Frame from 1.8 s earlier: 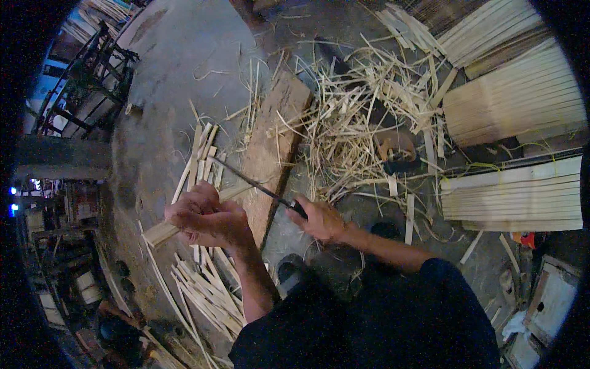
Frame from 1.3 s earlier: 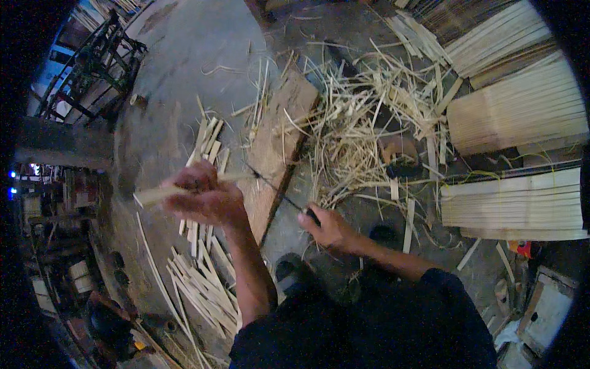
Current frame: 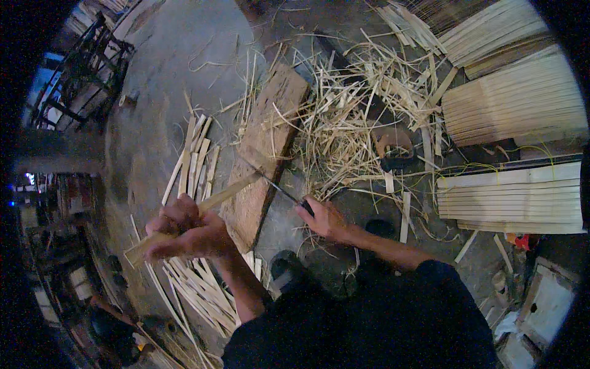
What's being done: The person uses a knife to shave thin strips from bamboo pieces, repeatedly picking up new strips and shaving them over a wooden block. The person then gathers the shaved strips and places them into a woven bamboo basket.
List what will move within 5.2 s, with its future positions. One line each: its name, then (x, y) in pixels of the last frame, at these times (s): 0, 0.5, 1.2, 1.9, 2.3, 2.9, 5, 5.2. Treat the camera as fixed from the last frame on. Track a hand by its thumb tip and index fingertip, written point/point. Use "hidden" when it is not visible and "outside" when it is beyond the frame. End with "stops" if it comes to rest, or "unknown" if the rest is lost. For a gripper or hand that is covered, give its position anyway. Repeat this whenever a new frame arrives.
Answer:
long knife with black handle: (277, 186) (251, 200) (271, 177) (255, 117) (276, 111) (257, 201) (218, 213) (216, 214)
pale flat bamboo strip: (205, 206) (199, 210) (261, 231) (258, 246) (260, 256) (242, 298) (227, 290) (227, 290)
left hand: (146, 258)/(172, 227) (142, 270)/(166, 234) (251, 220)/(260, 219) (250, 252)/(260, 261) (253, 268)/(262, 273) (222, 276)/(204, 272) (122, 257)/(144, 253) (132, 256)/(148, 253)
right hand: (291, 216)/(296, 203) (291, 224)/(295, 207) (310, 198)/(312, 181) (286, 152)/(290, 136) (300, 144)/(304, 129) (303, 194)/(298, 183) (269, 236)/(269, 218) (263, 237)/(267, 221)

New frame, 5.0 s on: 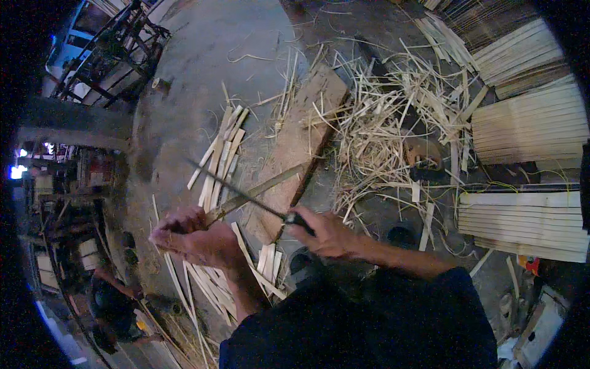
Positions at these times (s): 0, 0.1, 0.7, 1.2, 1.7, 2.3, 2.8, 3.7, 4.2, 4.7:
long knife with black handle: (251, 198) (247, 199) (254, 201) (256, 195) (313, 170) (283, 182) (311, 170) (313, 164) (314, 175) (246, 195)
thin tan bamboo strip: (242, 198) (242, 202) (235, 201) (241, 188) (213, 185) (223, 193) (213, 176) (201, 173) (207, 183) (232, 198)
left hand: (148, 226)/(172, 225) (160, 227)/(176, 226) (155, 229)/(177, 221) (146, 212)/(171, 212) (144, 204)/(157, 190) (156, 212)/(167, 202) (214, 168)/(190, 169) (204, 178)/(205, 176) (144, 184)/(140, 173) (160, 222)/(177, 215)
right hand: (299, 226)/(301, 209) (292, 228)/(297, 213) (302, 230)/(305, 211) (300, 223)/(306, 212) (326, 195)/(334, 189) (310, 211)/(318, 200) (329, 191)/(334, 187) (334, 192)/(335, 197) (331, 205)/(335, 200) (283, 229)/(289, 209)

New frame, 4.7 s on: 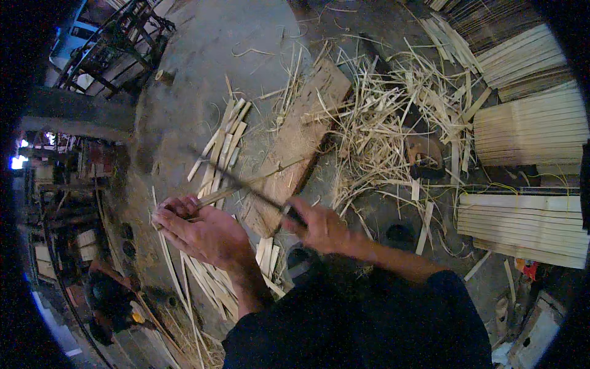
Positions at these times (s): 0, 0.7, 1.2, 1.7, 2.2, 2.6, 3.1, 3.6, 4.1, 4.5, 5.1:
long knife with black handle: (247, 188) (307, 157) (252, 189) (305, 159) (266, 172) (308, 157) (297, 165) (308, 164) (308, 164) (308, 164) (323, 158)
thin tan bamboo strip: (232, 189) (238, 187) (236, 196) (238, 188) (236, 181) (228, 166) (224, 166) (227, 181) (276, 184) (320, 142) (251, 249)
left hand: (160, 210)/(177, 204) (169, 201)/(185, 202) (158, 224)/(182, 218) (161, 220)/(181, 211) (150, 204)/(173, 207) (141, 197)/(161, 176) (142, 220)/(152, 189) (157, 177)/(167, 163) (191, 175)/(188, 166) (260, 193)/(249, 181) (226, 233)/(218, 232)
right hand: (283, 223)/(289, 203) (313, 190)/(321, 184) (288, 222)/(290, 202) (320, 187)/(328, 181) (298, 204)/(305, 192) (322, 184)/(330, 181) (307, 192)/(314, 181) (297, 208)/(298, 185) (302, 224)/(309, 226) (323, 200)/(327, 204) (353, 186)/(357, 169)

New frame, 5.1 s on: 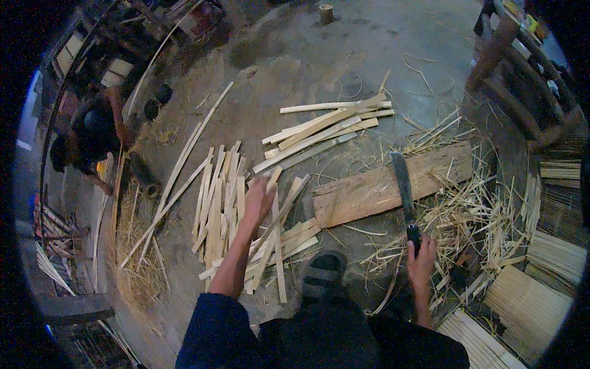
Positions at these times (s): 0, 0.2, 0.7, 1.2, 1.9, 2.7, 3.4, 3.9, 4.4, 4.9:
long knife with black handle: (407, 205) (406, 204) (404, 208) (419, 210) (376, 193) (384, 197) (372, 167) (359, 165) (404, 204) (398, 208)
wide pale bamboo strip: hidden hidden (293, 115) (369, 149) (381, 187) (390, 180) (408, 175) (398, 164) (357, 134) (370, 145)
left hand: (275, 187)/(269, 180) (277, 164)/(271, 157) (312, 147)/(310, 137) (327, 103)/(326, 90) (348, 157)/(354, 162) (347, 141)/(360, 138) (377, 136)/(380, 132) (372, 125)/(365, 114) (360, 126)/(356, 114) (372, 143)/(368, 138)
right hand: (411, 244)/(423, 234) (406, 246)/(420, 232) (397, 244)/(403, 238) (410, 250)/(416, 244) (382, 238)/(388, 232) (377, 235)/(388, 228) (383, 227)/(384, 218) (376, 220)/(378, 214) (405, 229)/(397, 233) (390, 234)/(391, 232)

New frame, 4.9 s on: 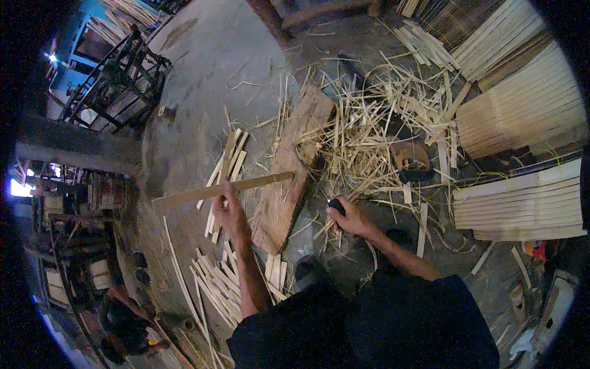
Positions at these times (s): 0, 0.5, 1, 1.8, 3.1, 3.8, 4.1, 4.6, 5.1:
long knife with black handle: (318, 184) (239, 207) (277, 196) (249, 200) (277, 182) (293, 182) (252, 191) (248, 197) (270, 184)
wide pale bamboo strip: (224, 189) (235, 200) (238, 195) (237, 191) (237, 196) (226, 192) (230, 191) (225, 185) (228, 178)
left hand: (221, 188)/(220, 186) (171, 215)/(182, 209) (167, 212)/(177, 205) (169, 200)/(179, 196) (160, 216)/(179, 213) (160, 211)/(174, 201) (165, 212)/(174, 207) (156, 205)/(172, 191) (157, 200)/(175, 189)
right hand: (329, 208)/(332, 205) (286, 230)/(290, 214) (291, 218)/(295, 208) (295, 216)/(301, 208) (298, 208)/(305, 197) (310, 203)/(319, 199) (288, 217)/(295, 207) (283, 217)/(288, 208) (299, 213)/(305, 202)

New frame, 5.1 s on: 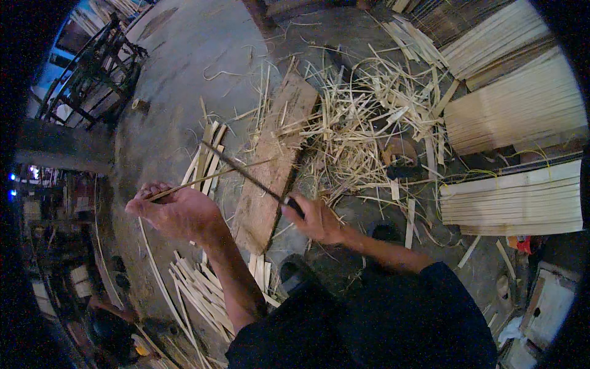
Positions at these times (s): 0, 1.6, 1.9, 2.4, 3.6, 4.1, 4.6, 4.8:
long knife with black handle: (254, 180) (330, 163) (329, 164) (325, 159) (254, 192) (235, 202) (288, 175) (203, 212)
brownish bamboo strip: (203, 157) (203, 157) (190, 200) (135, 238) (225, 200) (225, 203) (231, 193) (235, 196)
left hand: (132, 205)/(151, 191) (209, 233)/(199, 228) (210, 229)/(204, 224) (108, 261)/(120, 253) (146, 220)/(146, 219) (154, 220)/(150, 221) (152, 211)/(147, 205) (160, 213)/(151, 219)
right hand: (286, 211)/(291, 198) (347, 175)/(343, 185) (343, 178)/(340, 188) (338, 184)/(338, 190) (284, 222)/(289, 207) (275, 224)/(277, 207) (301, 193)/(308, 188) (257, 237)/(260, 220)

